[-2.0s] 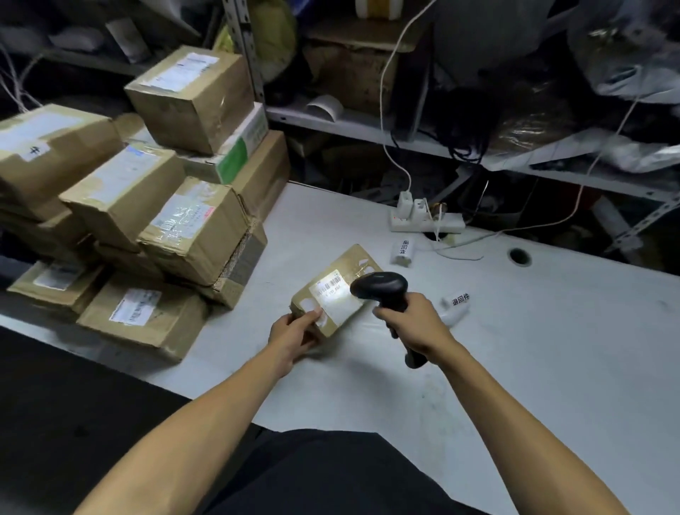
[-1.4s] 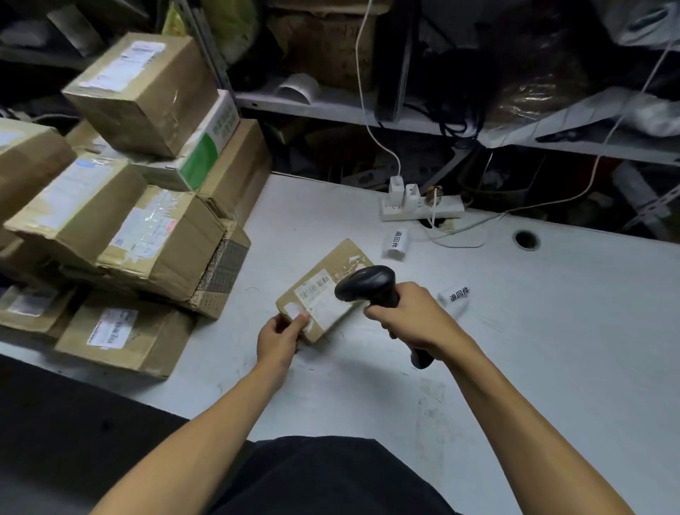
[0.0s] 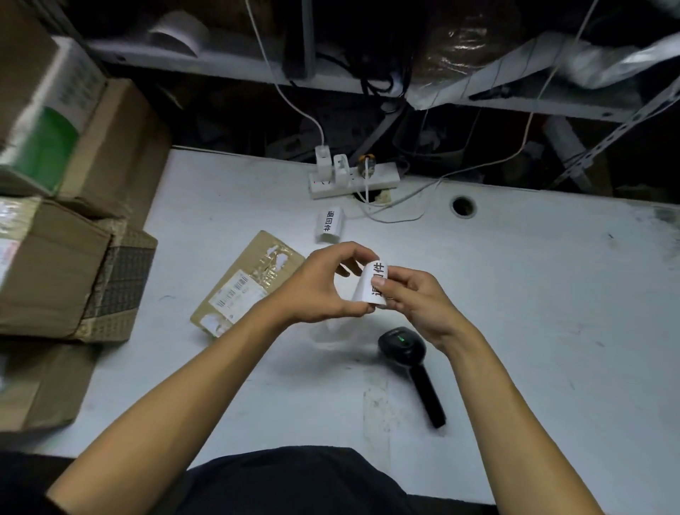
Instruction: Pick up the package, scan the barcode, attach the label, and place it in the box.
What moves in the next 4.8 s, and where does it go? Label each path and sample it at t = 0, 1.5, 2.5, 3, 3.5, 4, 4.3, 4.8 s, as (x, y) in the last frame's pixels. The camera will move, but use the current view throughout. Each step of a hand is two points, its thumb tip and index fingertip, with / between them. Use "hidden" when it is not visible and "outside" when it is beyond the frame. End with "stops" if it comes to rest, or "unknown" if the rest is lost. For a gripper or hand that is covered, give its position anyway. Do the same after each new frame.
small flat cardboard box with torn tape marks: (248, 285) (248, 285) (248, 285) (255, 286) (378, 301) outside outside outside
curled white strip of label backing paper: (363, 292) (329, 313) (353, 327) stops
white sticker with black characters: (375, 282) (257, 283) (245, 343) (255, 323) (386, 360) outside outside outside
left hand: (371, 307)/(376, 261) (234, 286)/(235, 281) (221, 342)/(226, 331) (230, 325)/(212, 286) (340, 356)/(330, 314) outside outside outside
right hand: (374, 280)/(364, 273) (331, 324)/(351, 313) (245, 356)/(249, 325) (230, 324)/(281, 293) (359, 361)/(399, 332) outside outside outside

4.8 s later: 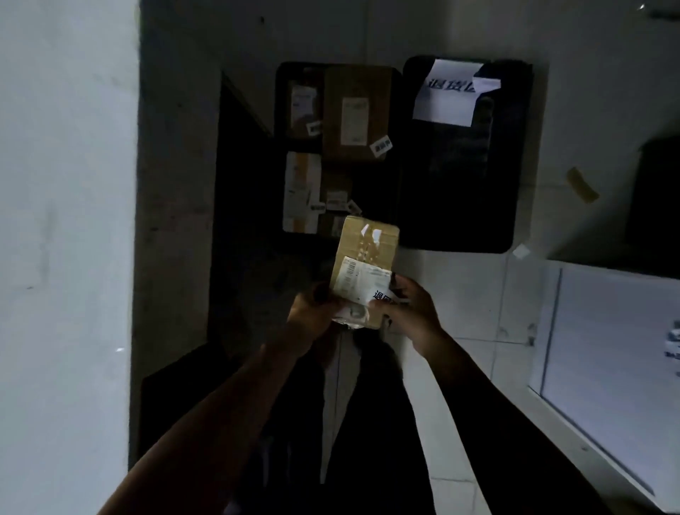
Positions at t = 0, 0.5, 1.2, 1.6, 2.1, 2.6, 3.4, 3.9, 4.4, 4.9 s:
small flat cardboard box with torn tape marks: (363, 271) (360, 207) (362, 215) (363, 220) (368, 222) (368, 222) hidden hidden hidden hidden
white sticker with black characters: (382, 297) (377, 218) (378, 225) (377, 232) (378, 228) hidden hidden hidden hidden hidden
left hand: (348, 308)/(338, 293) (358, 223)/(346, 214) (357, 230)/(345, 220) (356, 235)/(347, 227) (353, 243)/(351, 241) (218, 332)/(217, 310) outside outside outside outside
right hand: (373, 310)/(381, 284) (369, 225)/(378, 210) (373, 227)/(385, 211) (374, 243)/(384, 227) (388, 254)/(395, 241) (303, 299)/(302, 275) outside outside outside outside

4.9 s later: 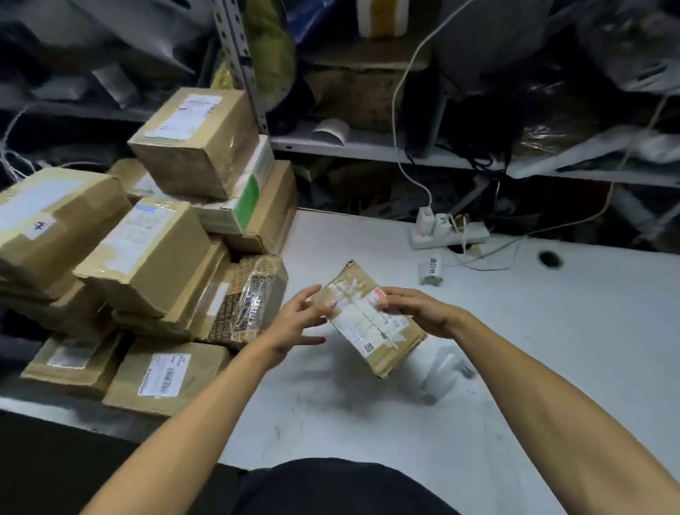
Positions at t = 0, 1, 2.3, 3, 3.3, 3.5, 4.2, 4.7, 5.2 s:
taped cardboard box with red-marked shipping label: (368, 317) (357, 302) (346, 296) stops
black handheld barcode scanner: hidden (466, 327) (532, 404) (533, 413) stops
curled white strip of label backing paper: (444, 375) (444, 375) (444, 375) (445, 370) (427, 356) (444, 360) (431, 353) (426, 368) (410, 361)
white sticker with black characters: hidden hidden hidden hidden hidden hidden hidden (434, 351) (392, 312)
left hand: (334, 306)/(325, 289) (342, 320)/(331, 311) (429, 361)/(433, 333) (466, 377)/(473, 343) (431, 374)/(436, 342) (442, 377)/(442, 322) (446, 358)/(445, 354) (423, 344)/(429, 366) (378, 308)/(379, 333)
right hand: (375, 307)/(365, 300) (449, 330)/(450, 337) (517, 381)/(522, 408) (478, 358)/(465, 355) (457, 348)/(450, 345) (457, 347)/(465, 350) (447, 340)/(450, 343) (422, 341)/(431, 349) (429, 349)/(450, 350)

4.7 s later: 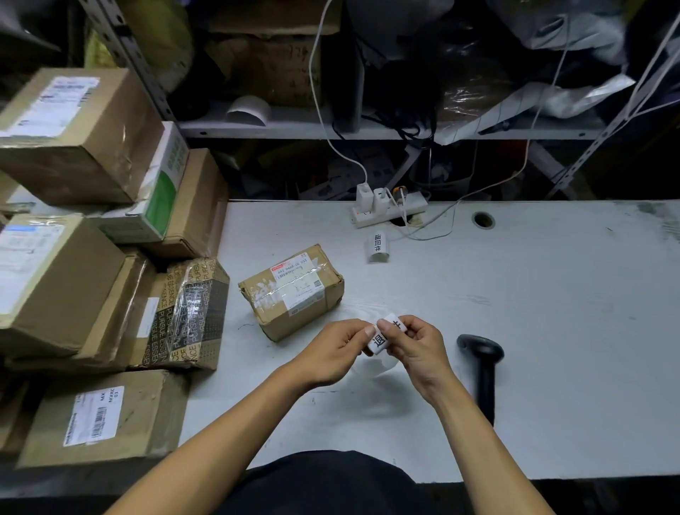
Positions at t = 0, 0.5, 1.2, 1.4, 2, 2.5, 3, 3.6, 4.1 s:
taped cardboard box with red-marked shipping label: (291, 292) (291, 292) (291, 292) (291, 290) (367, 300) outside outside outside outside
curled white strip of label backing paper: (382, 345) (368, 340) (357, 336) stops
white sticker with black characters: (386, 332) (339, 301) (317, 321) (303, 288) (383, 305) outside outside outside outside
left hand: (374, 328)/(382, 348) (324, 299)/(329, 325) (303, 322)/(278, 319) (278, 308)/(259, 277) (348, 335)/(343, 280) outside outside outside outside
right hand: (373, 324)/(383, 330) (382, 329)/(402, 326) (324, 320)/(321, 310) (311, 290)/(320, 279) (369, 298)/(410, 309) outside outside outside outside

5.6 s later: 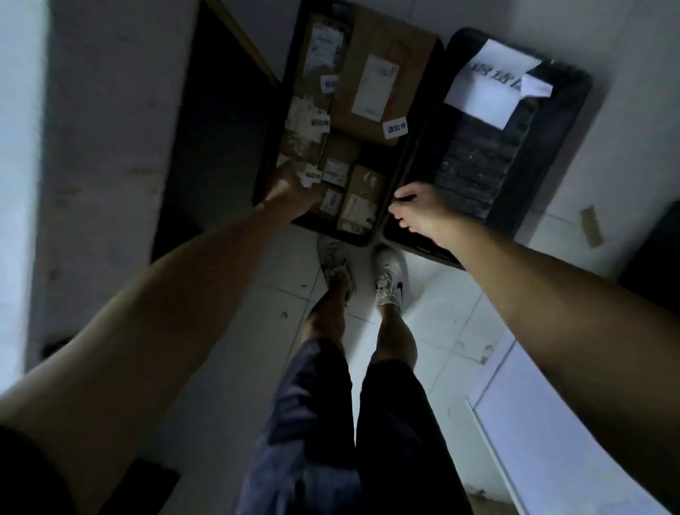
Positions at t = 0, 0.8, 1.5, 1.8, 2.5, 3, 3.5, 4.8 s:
left hand: (322, 191)/(303, 172) outside outside outside outside outside outside outside
right hand: (384, 210)/(390, 202) outside outside outside outside outside outside outside

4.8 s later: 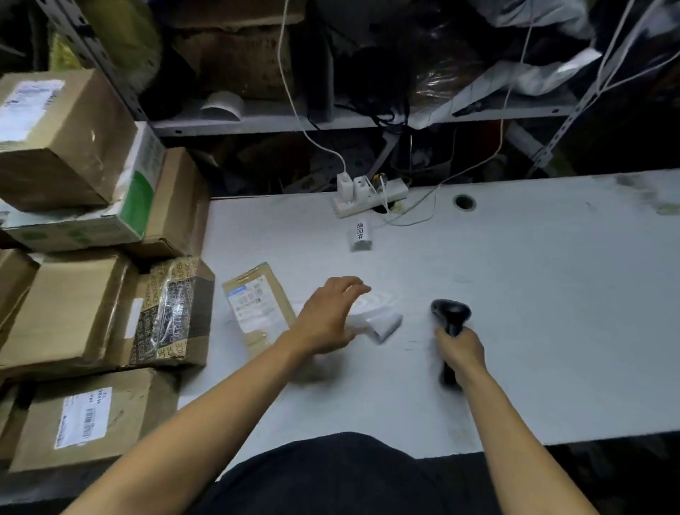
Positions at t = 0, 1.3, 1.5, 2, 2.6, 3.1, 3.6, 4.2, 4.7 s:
cardboard box with blue-marked shipping label: (260, 313) (260, 313) (260, 313) (260, 313) (260, 313) (260, 313) (259, 318) (326, 285) (621, 447)
curled white strip of label backing paper: (375, 321) (356, 297) (345, 285) (379, 308) (358, 329) (354, 370) stops
white sticker with black characters: hidden (381, 299) (371, 285) (388, 286) (314, 271) (292, 294) (280, 313) (350, 312) (632, 501)
left hand: (355, 326)/(365, 286) (362, 316)/(356, 265) (353, 304)/(342, 258) (373, 301)/(378, 286) (299, 271)/(299, 264) (270, 295)/(271, 304) (273, 337)/(244, 307) (320, 324)/(318, 297) (593, 479)/(605, 446)
right hand: (439, 328)/(443, 339) (373, 293)/(360, 286) (381, 288)/(367, 276) (371, 297)/(380, 289) (368, 324)/(382, 315) (304, 276)/(308, 306) (283, 315)/(288, 317) (326, 323)/(345, 310) (585, 479)/(614, 470)

